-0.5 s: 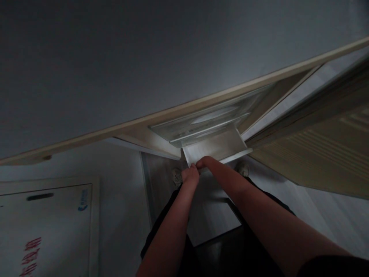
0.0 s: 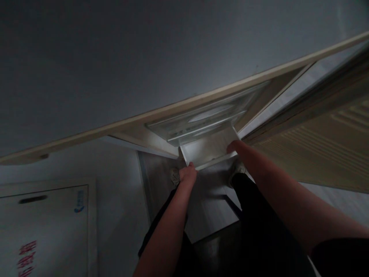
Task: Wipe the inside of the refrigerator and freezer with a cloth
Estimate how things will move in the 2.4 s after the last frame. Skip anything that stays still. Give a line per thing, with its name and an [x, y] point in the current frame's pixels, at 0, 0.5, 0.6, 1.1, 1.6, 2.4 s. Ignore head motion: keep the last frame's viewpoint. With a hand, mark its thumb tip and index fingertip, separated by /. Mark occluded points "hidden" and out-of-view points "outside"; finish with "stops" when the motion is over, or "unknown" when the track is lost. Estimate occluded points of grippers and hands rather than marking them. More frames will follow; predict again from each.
white cloth: hidden hidden hidden [202, 162] [243, 142] [207, 162]
left hand: [197, 171]/[192, 167] [195, 171]/[190, 166] [193, 171]/[189, 167] [192, 164]/[191, 165] [198, 171]/[201, 168] [205, 163]/[206, 160]

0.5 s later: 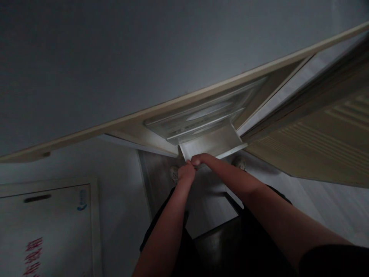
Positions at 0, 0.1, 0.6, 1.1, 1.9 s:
white cloth: hidden hidden [201, 160] [241, 139] [206, 160]
left hand: [195, 168]/[189, 164] [193, 169]/[188, 164] [191, 162]/[191, 163] [197, 169]/[200, 166] [204, 160]/[205, 158]

